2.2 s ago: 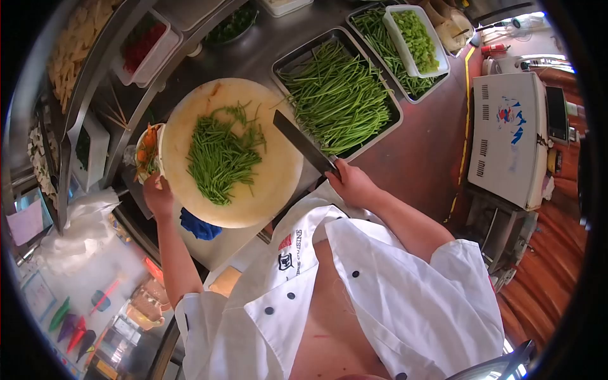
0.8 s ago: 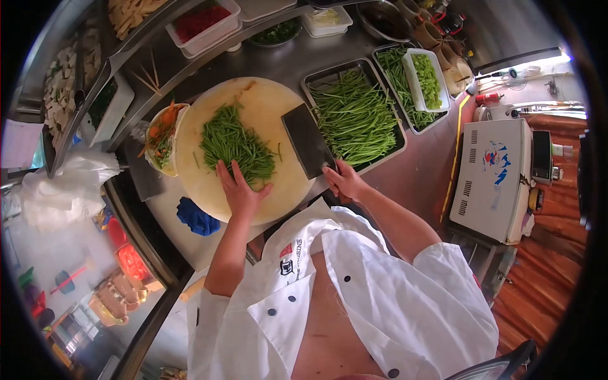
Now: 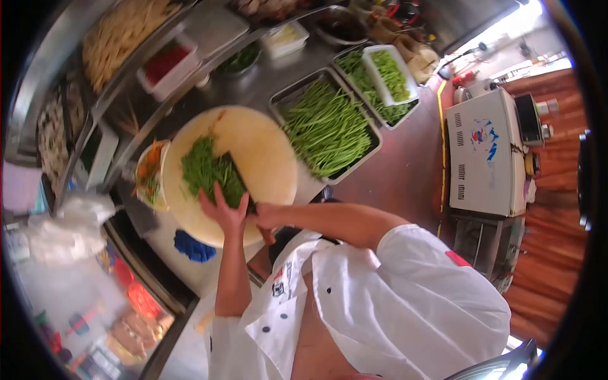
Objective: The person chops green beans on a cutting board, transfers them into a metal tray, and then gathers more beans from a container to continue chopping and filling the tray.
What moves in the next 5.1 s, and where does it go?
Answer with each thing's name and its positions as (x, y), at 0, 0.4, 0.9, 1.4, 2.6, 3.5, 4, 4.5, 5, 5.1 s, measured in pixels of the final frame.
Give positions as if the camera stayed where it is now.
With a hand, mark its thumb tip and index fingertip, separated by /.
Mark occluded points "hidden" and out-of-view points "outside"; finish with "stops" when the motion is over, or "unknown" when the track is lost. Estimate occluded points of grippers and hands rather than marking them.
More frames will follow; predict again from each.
cleaver with wooden handle: (238, 180) (246, 195) stops
rectangular metal tray: hidden outside outside outside outside (331, 300) (258, 280) (210, 268) (201, 260) (201, 259)
left hand: (246, 194)/(216, 183) (250, 202)/(238, 193) (382, 33)/(369, 26) outside outside (365, 323)/(367, 321) (288, 314)/(294, 315) (226, 306)/(232, 307) (205, 300)/(209, 303) (213, 303)/(215, 305)
right hand: (248, 219)/(260, 220) (316, 213)/(316, 208) (439, 199)/(438, 203) (443, 184)/(443, 189) (450, 128)/(449, 130) (388, 182)/(387, 179) (303, 218)/(301, 211) (270, 215)/(272, 203) (262, 234)/(276, 213) (255, 233)/(268, 211)

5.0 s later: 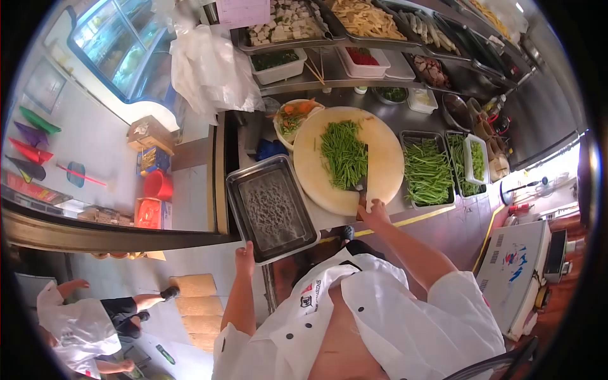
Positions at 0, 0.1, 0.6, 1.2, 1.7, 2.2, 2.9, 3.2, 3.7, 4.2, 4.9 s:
cleaver with wooden handle: (362, 177) (363, 176) (365, 177) (373, 170) (384, 159) (368, 163) (374, 186) (373, 187) (356, 192) (300, 206) (350, 176)
pile of chopped green beans: (343, 153) (343, 153) (343, 153) (348, 153) (353, 151) (349, 143) (355, 145) (354, 145) (332, 153) (265, 193) (265, 184)
left hand: (250, 242)/(246, 250) (253, 250)/(248, 256) (259, 256)/(266, 258) (290, 243)/(277, 246) (348, 185)/(329, 153) (372, 169)/(362, 150) (374, 169)/(370, 156) (374, 169)/(370, 155) (352, 172)/(346, 158) (276, 193)/(265, 185) (262, 198)/(259, 194)
right hand: (360, 208)/(375, 202) (354, 205)/(371, 197) (362, 197)/(372, 191) (381, 188)/(382, 182) (394, 175)/(394, 176) (368, 187)/(369, 188) (371, 195)/(373, 197) (370, 196)/(371, 197) (352, 200)/(355, 200) (304, 219)/(311, 219) (370, 198)/(374, 194)

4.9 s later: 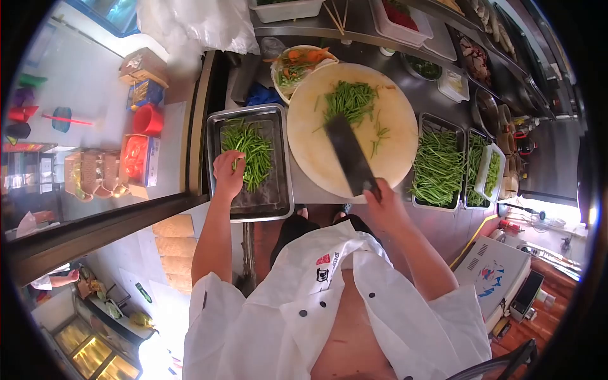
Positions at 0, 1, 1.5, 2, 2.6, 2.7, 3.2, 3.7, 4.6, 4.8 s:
cleaver with wooden handle: (351, 157) (414, 127) (405, 115) (375, 109) (405, 169) (402, 170) (400, 148) (369, 144) (355, 147) (310, 152)
left hand: (241, 160)/(238, 155) (347, 132)/(336, 91) (353, 92)/(344, 74) (365, 121)/(359, 96) (369, 127)/(369, 107) (371, 135)/(373, 114) (371, 157)/(375, 134) (373, 153)/(373, 131) (365, 153)/(364, 140) (316, 153)/(312, 140)
right hand: (367, 193)/(373, 188) (413, 157)/(418, 156) (405, 147)/(409, 144) (388, 141)/(392, 137) (406, 195)/(406, 201) (404, 195)/(404, 200) (401, 174)/(401, 182) (366, 172)/(368, 178) (352, 184)/(353, 185) (315, 186)/(317, 188)

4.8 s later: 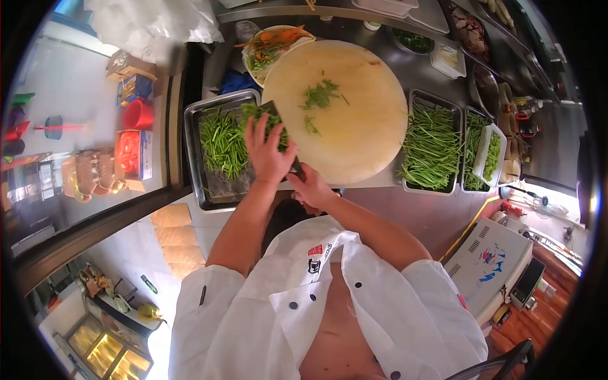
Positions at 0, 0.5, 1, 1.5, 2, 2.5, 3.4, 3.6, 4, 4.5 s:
cleaver with wooden handle: (283, 138) (304, 139) (390, 125) (362, 104) (307, 124) (284, 134) (326, 103) (331, 103) stops
left hand: (287, 139)/(281, 126) (231, 161)/(220, 146) (330, 119)/(317, 83) (341, 122)/(341, 97) (304, 116)/(297, 103) (212, 166)/(209, 159) (240, 183)/(237, 166) (277, 175)/(278, 158) (420, 178)/(424, 165) (428, 185)/(442, 166)
right hand: (290, 174)/(293, 175) (318, 175)/(324, 179) (390, 153)/(393, 158) (364, 132)/(367, 136) (310, 158)/(315, 161) (297, 169)/(304, 173) (338, 144)/(339, 129) (345, 149)/(346, 136) (419, 204)/(417, 201) (446, 203)/(442, 202)

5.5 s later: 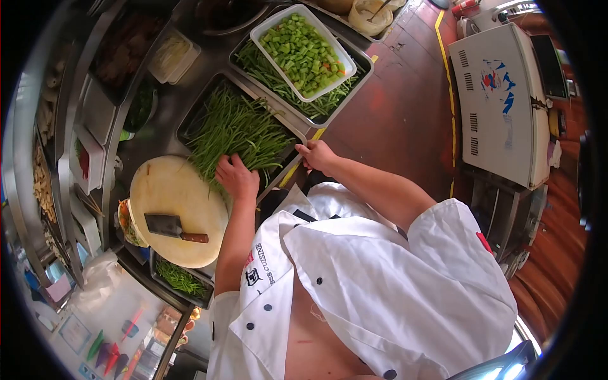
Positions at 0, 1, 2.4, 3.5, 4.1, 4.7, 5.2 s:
bunch of long green beans: (245, 144) (245, 147) (246, 145) (253, 159) (251, 169) (263, 176) (262, 172)
left hand: (249, 167)/(236, 157) (257, 169)/(242, 160) (247, 172)/(233, 154) (240, 168)/(236, 153) (235, 158)/(228, 149) (234, 165)/(230, 163) (270, 183)/(250, 156)
right hand: (296, 145)/(301, 156) (275, 140)/(274, 132) (304, 131)/(303, 134) (248, 155)/(245, 154) (252, 159)/(248, 157) (261, 168)/(255, 166) (255, 174)/(249, 172)

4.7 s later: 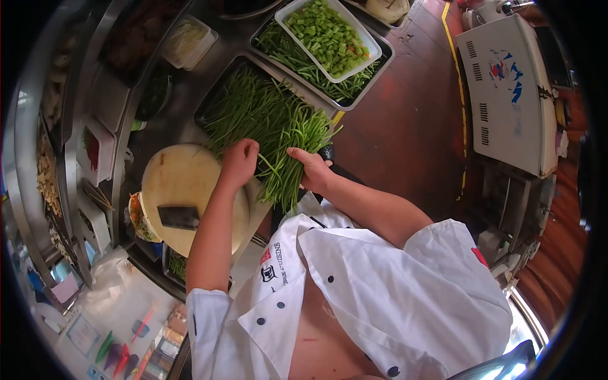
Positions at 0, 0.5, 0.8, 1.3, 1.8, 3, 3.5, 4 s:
bunch of long green beans: (290, 160) (289, 155) (287, 153) (271, 149) (234, 157) (168, 246) (168, 236) (170, 234)
left hand: (260, 147)/(255, 146) (301, 164)/(277, 138) (298, 181)/(281, 141) (280, 178)/(270, 144) (242, 169)/(236, 148) (176, 253)/(167, 238) (178, 248)/(169, 230) (179, 245)/(168, 231)
right hand: (290, 150)/(282, 148) (283, 156)/(276, 155) (279, 159)/(271, 154) (258, 170)/(250, 158) (223, 192)/(258, 146) (185, 248)/(186, 242) (164, 216)/(169, 211) (170, 213)/(172, 210)

